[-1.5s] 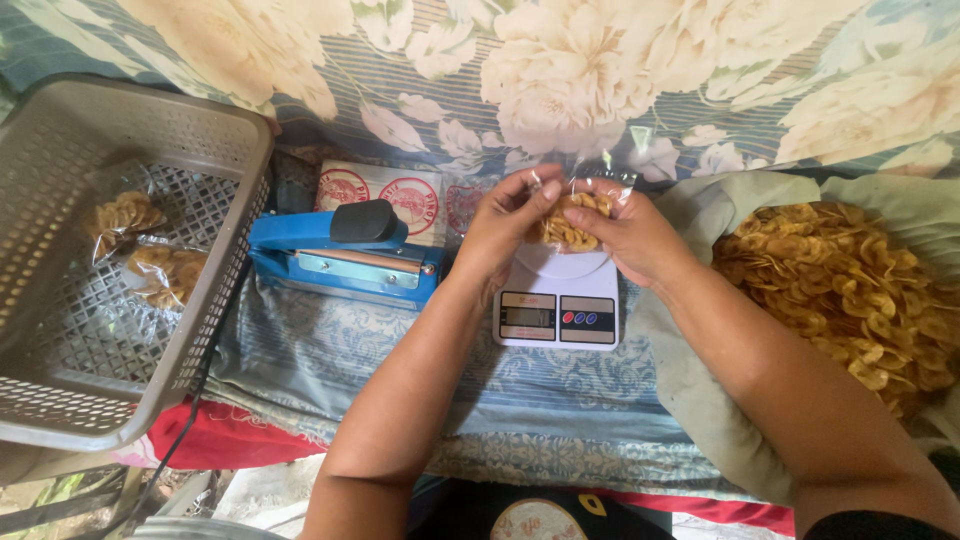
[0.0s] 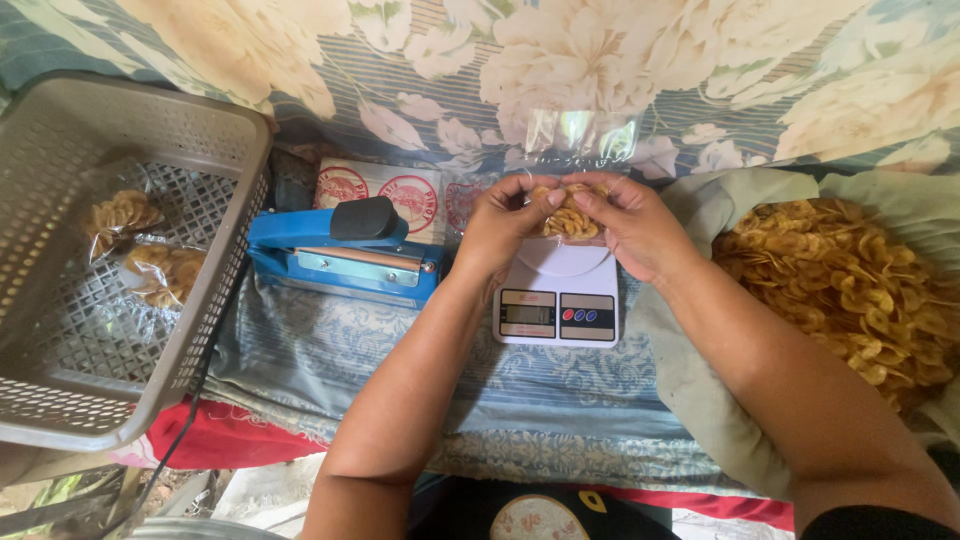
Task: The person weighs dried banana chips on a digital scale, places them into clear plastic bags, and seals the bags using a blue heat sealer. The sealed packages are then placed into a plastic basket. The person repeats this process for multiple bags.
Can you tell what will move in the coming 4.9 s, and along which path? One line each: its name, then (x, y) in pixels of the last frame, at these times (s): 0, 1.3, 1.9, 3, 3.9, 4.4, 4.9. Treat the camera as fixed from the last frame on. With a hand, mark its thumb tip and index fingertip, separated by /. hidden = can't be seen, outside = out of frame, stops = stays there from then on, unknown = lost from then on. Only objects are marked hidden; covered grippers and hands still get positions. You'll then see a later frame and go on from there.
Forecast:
clear plastic bag of banana chips: (573, 204) (541, 151) (564, 199) (561, 205) (571, 202) (571, 201) (431, 123)
left hand: (558, 195)/(556, 187) (545, 188)/(522, 149) (539, 179)/(541, 165) (521, 172)/(533, 173) (550, 193)/(555, 181) (553, 195)/(556, 189) (374, 142)/(366, 125)
right hand: (585, 196)/(568, 183) (628, 172)/(608, 131) (609, 173)/(596, 166) (595, 184)/(580, 172) (590, 187)/(575, 167) (578, 199)/(564, 185) (562, 217)/(540, 184)

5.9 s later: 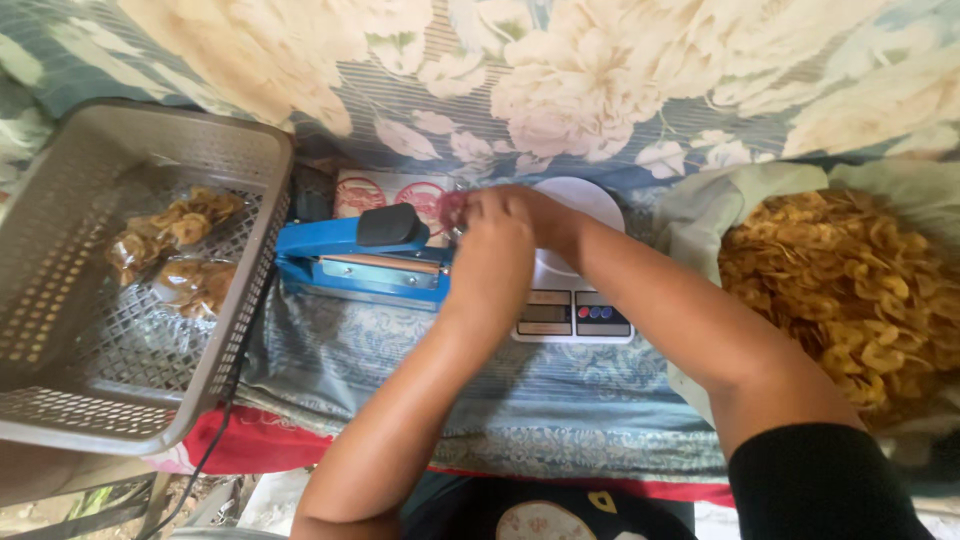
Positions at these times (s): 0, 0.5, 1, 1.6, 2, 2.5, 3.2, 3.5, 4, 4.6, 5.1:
clear plastic bag: hidden hidden hidden hidden hidden (648, 150) (722, 145) (674, 168) (662, 166) (658, 155) (666, 195)
left hand: (506, 242)/(501, 209) (459, 196)/(448, 177) (466, 168)/(462, 160) (464, 168)/(456, 157) (452, 155)/(447, 150) (591, 135)/(609, 140) (717, 160)/(695, 173) (668, 172)/(657, 168) (684, 175)/(650, 169) (660, 147)/(644, 150) (648, 179)/(668, 161)
right hand: (471, 228)/(453, 211) (473, 224)/(470, 224) (460, 218)/(449, 209) (440, 212)/(431, 200) (469, 196)/(461, 181) (745, 116)/(734, 102) (713, 181)/(761, 138) (668, 178)/(685, 148) (686, 163)/(678, 150) (713, 155)/(715, 151) (701, 188)/(683, 168)

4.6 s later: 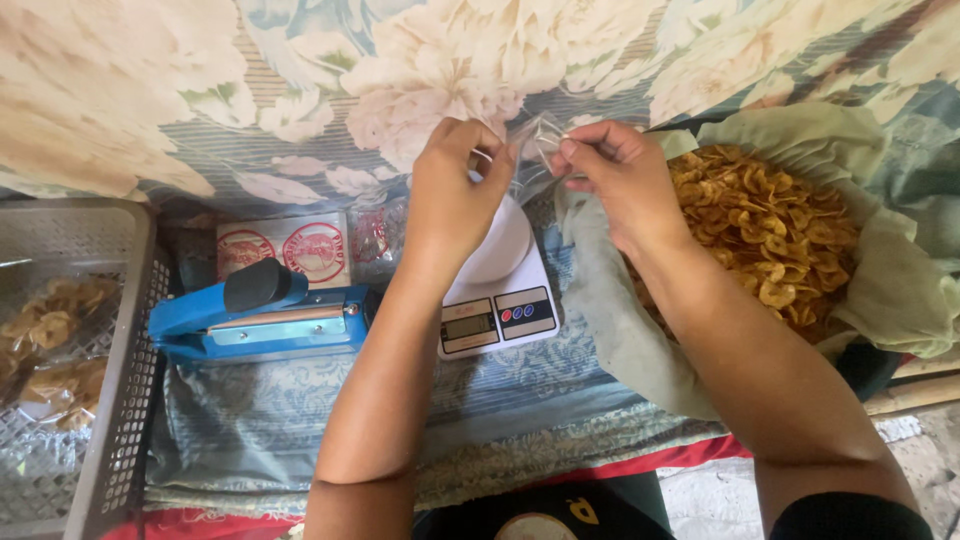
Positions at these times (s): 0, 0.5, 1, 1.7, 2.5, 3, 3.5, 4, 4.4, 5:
clear plastic bag: (518, 158) (537, 192) (532, 192) (527, 194) (513, 183) (528, 192) (521, 195) (494, 183) (500, 187) (503, 203)
left hand: (512, 151)/(498, 156) (512, 182)/(525, 161) (508, 189)/(522, 163) (508, 196)/(522, 172) (487, 186)/(501, 157) (505, 194)/(525, 169) (507, 194)/(519, 178) (467, 190)/(489, 165) (476, 192)/(498, 169) (487, 200)/(505, 178)
right hand: (569, 146)/(571, 142) (570, 178)/(550, 163) (651, 271)/(642, 250) (676, 228)/(672, 219) (652, 161)/(642, 150) (653, 227)/(656, 217) (554, 213)/(521, 192) (690, 286)/(692, 267) (657, 245)/(648, 228) (520, 191)/(509, 177)

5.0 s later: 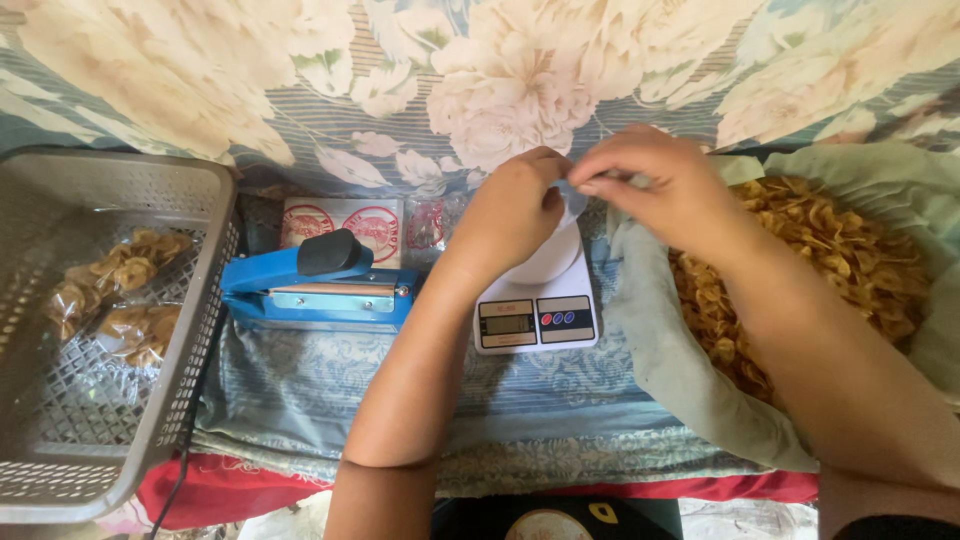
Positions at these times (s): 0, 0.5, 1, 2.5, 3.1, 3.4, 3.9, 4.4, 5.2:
clear plastic bag: (567, 201) (560, 193) (551, 178) (540, 190) (532, 182) (544, 181) (559, 204) (530, 179) (554, 183)
left hand: (552, 196)/(573, 177) (532, 186)/(561, 171) (527, 184)/(553, 163) (517, 177)/(544, 164) (506, 172)/(534, 153) (518, 178)/(545, 162) (541, 196)/(565, 184) (503, 177)/(528, 156) (525, 189)/(551, 169)
right hand: (588, 190)/(579, 175) (605, 208)/(576, 181) (712, 320)/(712, 301) (583, 199)/(546, 177) (729, 262)/(722, 235) (748, 246)/(736, 231) (587, 210)/(569, 198) (739, 239)/(737, 210) (728, 195)/(733, 184)

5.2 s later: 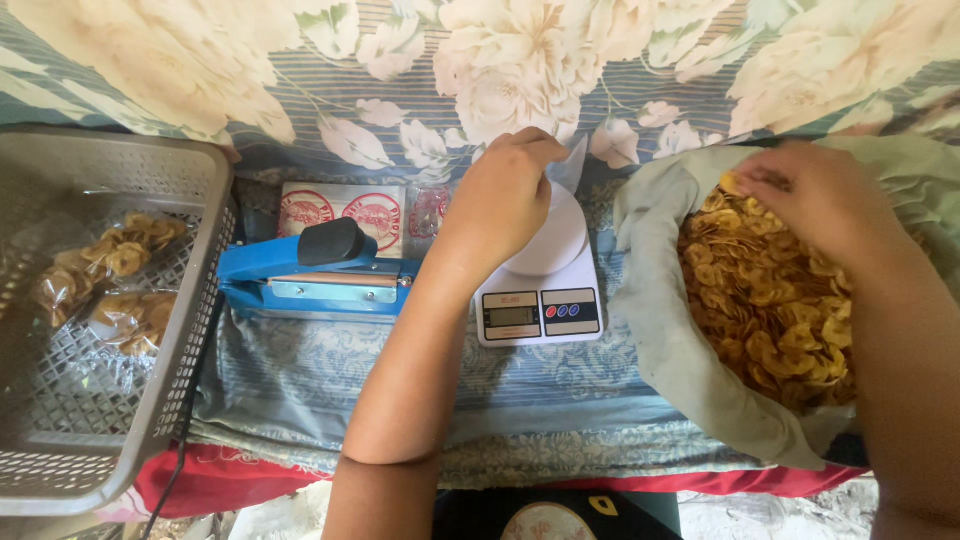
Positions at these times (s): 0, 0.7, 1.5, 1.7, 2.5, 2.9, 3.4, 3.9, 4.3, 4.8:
clear plastic bag: (564, 172) (550, 168) (573, 181) (567, 191) (548, 164) (580, 185) (557, 170) (568, 175) (578, 181) (549, 166)
left hand: (534, 178)/(561, 157) (519, 163)/(547, 145) (544, 184)/(572, 163) (544, 190)/(571, 173) (517, 167)/(544, 139) (551, 188)/(581, 162) (524, 171)/(550, 144) (533, 178)/(561, 155) (542, 183)/(575, 160) (516, 167)/(545, 141)
right hand: (739, 188)/(745, 177) (745, 161)/(739, 153) (670, 187)/(655, 171) (595, 191)/(576, 183) (735, 213)/(742, 204) (641, 179)/(632, 164) (734, 175)/(740, 169) (717, 204)/(727, 190) (654, 183)/(640, 171) (748, 165)/(745, 157)

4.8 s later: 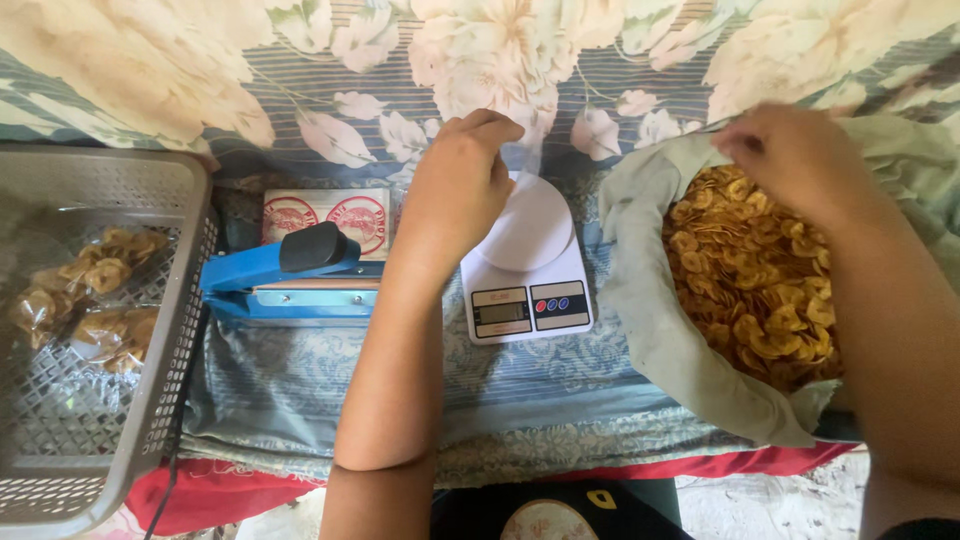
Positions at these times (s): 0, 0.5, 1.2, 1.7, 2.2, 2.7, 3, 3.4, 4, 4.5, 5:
clear plastic bag: (523, 159) (542, 167) (538, 168) (555, 176) (549, 171) (555, 177) (562, 184) (545, 172) (553, 177) (525, 162) (536, 165)
banana chip: hidden hidden hidden hidden hidden hidden (621, 158) (537, 193) hidden hidden hidden
banana chip: hidden hidden hidden hidden hidden hidden hidden hidden (624, 162) (516, 187) hidden
left hand: (491, 161)/(518, 134) (509, 171)/(538, 147) (505, 171)/(534, 145) (521, 183)/(552, 155) (519, 179)/(547, 150) (521, 182)/(550, 155) (528, 188)/(559, 161) (516, 177)/(539, 145) (522, 182)/(550, 154) (499, 163)/(520, 132) (506, 176)/(532, 144)
right hand: (722, 149)/(720, 142) (753, 164)/(748, 152) (732, 164)/(734, 155) (709, 171)/(709, 161) (669, 158)/(661, 147) (733, 191)/(728, 182) (651, 165)/(626, 144) (677, 166)/(667, 154) (643, 165)/(628, 144) (681, 187)/(674, 176) (711, 200)/(702, 192)

